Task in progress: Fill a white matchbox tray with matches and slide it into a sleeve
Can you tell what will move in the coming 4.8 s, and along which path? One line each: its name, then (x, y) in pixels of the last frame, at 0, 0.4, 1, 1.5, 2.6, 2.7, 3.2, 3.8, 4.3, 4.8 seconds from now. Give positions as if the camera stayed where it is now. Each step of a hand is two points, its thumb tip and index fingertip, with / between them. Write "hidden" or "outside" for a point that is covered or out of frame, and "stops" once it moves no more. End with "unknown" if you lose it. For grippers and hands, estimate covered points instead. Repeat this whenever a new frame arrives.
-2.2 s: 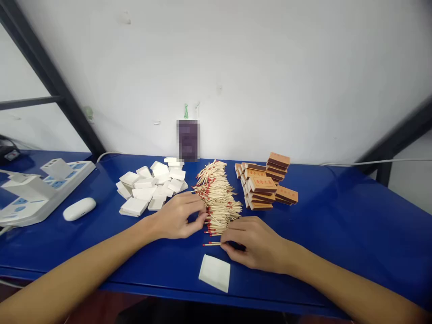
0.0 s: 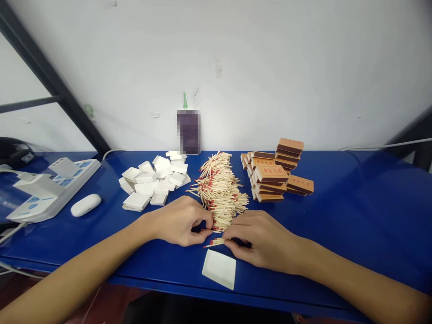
white matchbox tray: (219, 269) (219, 269) (218, 281) (226, 261) stops
small bunch of red-tipped matches: hidden hidden hidden hidden hidden hidden hidden hidden (217, 238) (207, 238)
left hand: (207, 233)/(207, 235) (215, 246)/(214, 238) (213, 241)/(214, 237) (203, 240)/(210, 231) (207, 238)/(211, 239) (207, 238)/(211, 238) (208, 240)/(212, 236) (208, 235)/(210, 235) (202, 243)/(210, 234) (194, 238)/(198, 240)
right hand: (230, 240)/(230, 248) (224, 236)/(226, 241) outside/(220, 271) (241, 245)/(240, 247) (240, 240)/(241, 242) (240, 239)/(244, 244) (238, 251)/(246, 256) (230, 237)/(232, 241) (236, 248)/(239, 254) (239, 286)/(240, 257)

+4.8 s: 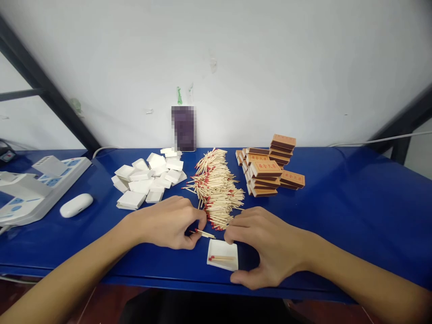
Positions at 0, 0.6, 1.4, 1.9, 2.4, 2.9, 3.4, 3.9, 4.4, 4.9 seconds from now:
small bunch of red-tipped matches: (205, 234) (203, 234) (216, 249) hidden hidden hidden hidden hidden hidden hidden
left hand: (191, 235)/(196, 236) (192, 232)/(190, 233) (205, 251)/(206, 247) (203, 264)/(204, 230) (205, 259)/(207, 245) (220, 263)/(208, 245) (222, 272)/(211, 258) (214, 255)/(210, 252) (215, 250)/(214, 252) (208, 225)/(209, 226)
right hand: (236, 278)/(237, 251) (234, 265)/(235, 244) (223, 275)/(224, 241) (238, 228)/(232, 231) (237, 228)/(238, 231) (239, 233)/(240, 236) (240, 233)/(241, 235) (236, 233)/(236, 237) stops

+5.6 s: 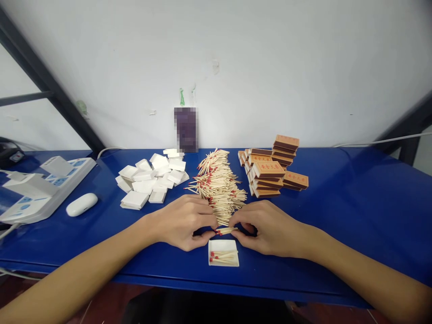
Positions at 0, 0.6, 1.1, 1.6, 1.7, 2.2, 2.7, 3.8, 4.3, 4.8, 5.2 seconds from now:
small bunch of red-tipped matches: (225, 231) (225, 231) (229, 231) (236, 232) (237, 233) (238, 232) (226, 254) hidden hidden hidden hidden
left hand: (213, 232)/(213, 233) (213, 228)/(215, 233) (219, 230)/(221, 230) (213, 252)/(215, 237) (214, 254)/(215, 238) (215, 269)/(212, 241) (219, 281)/(212, 244) (218, 277)/(209, 242) (208, 222)/(211, 219) (211, 215)/(212, 211) (212, 216)/(211, 212)
right hand: (238, 232)/(238, 237) (239, 231)/(241, 236) (239, 233)/(240, 236) (248, 239)/(246, 237) (248, 238)/(246, 236) (249, 238)/(249, 237) (239, 261)/(238, 260) (234, 225)/(233, 228) (225, 221)/(228, 223) (224, 213)/(225, 215) (229, 211)/(228, 215)

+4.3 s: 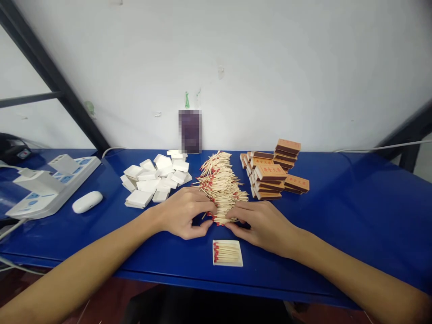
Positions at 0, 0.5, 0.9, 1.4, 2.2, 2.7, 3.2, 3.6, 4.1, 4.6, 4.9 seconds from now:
small bunch of red-tipped matches: hidden (220, 213) (221, 213) (229, 220) (226, 250) hidden hidden hidden hidden hidden hidden
single red-tipped match: hidden hidden hidden hidden hidden (231, 225) (229, 226) (229, 228) (226, 246) hidden hidden
left hand: (211, 221)/(214, 219) (214, 215)/(215, 211) (215, 216)/(214, 212) (216, 217)/(217, 215) (217, 215)/(216, 215) (219, 242)/(220, 245) (212, 222)/(215, 226) (199, 207)/(202, 211) (203, 222)/(201, 222) (204, 213)/(209, 216) (204, 215)/(207, 218)
right hand: (228, 221)/(230, 224) (226, 213)/(227, 215) (232, 212)/(231, 216) (240, 220)/(241, 225) (235, 255)/(237, 251) (241, 226)/(243, 229) (244, 230)/(248, 235) (243, 227)/(244, 233) (237, 246)/(243, 253) (234, 219)/(231, 218) (234, 219)/(230, 218)

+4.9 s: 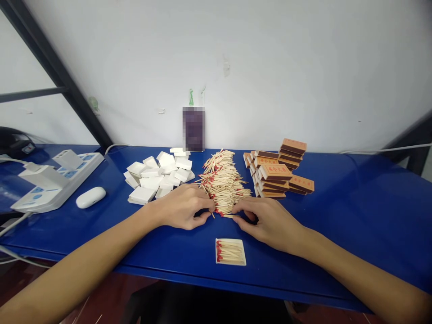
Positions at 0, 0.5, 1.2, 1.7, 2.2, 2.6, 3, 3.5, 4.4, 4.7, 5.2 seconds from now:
small bunch of red-tipped matches: (229, 215) (230, 217) (230, 219) (238, 225) (239, 224) (243, 224) (229, 251) hidden hidden hidden hidden
left hand: (207, 213)/(209, 216) (207, 213)/(210, 215) (207, 213)/(208, 215) (212, 210)/(210, 213) (217, 212)/(215, 213) (232, 240)/(231, 240) (216, 199)/(214, 201) (216, 203)/(214, 205) (215, 201)/(214, 204) (215, 203)/(213, 205) (215, 205)/(213, 207)
right hand: (237, 218)/(233, 217) (239, 218)/(232, 218) (238, 219)/(233, 220) (245, 226)/(247, 228) (248, 228)/(248, 229) (250, 227)/(251, 228) (245, 258)/(243, 256) (235, 253)/(235, 252) (228, 264)/(229, 249) (236, 261)/(237, 255) (233, 266)/(240, 263)

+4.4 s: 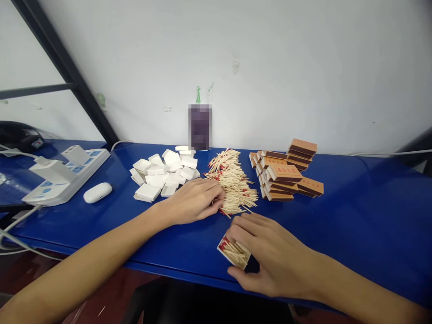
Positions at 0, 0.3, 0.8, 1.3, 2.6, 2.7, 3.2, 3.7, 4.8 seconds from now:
left hand: (221, 200)/(220, 203) (222, 202)/(219, 204) (221, 204)/(219, 206) (227, 224)/(225, 222) (213, 218)/(213, 219) (215, 217)/(215, 220) (217, 210)/(214, 210) (222, 223)/(228, 215) (221, 226)/(229, 218)
right hand: (234, 263)/(235, 249) (241, 261)/(243, 255) (239, 266)/(247, 263) (240, 222)/(243, 222) (239, 226)/(243, 232) (240, 226)/(245, 234) (242, 218)/(236, 220) (243, 216)/(233, 217) (248, 222)/(249, 227)

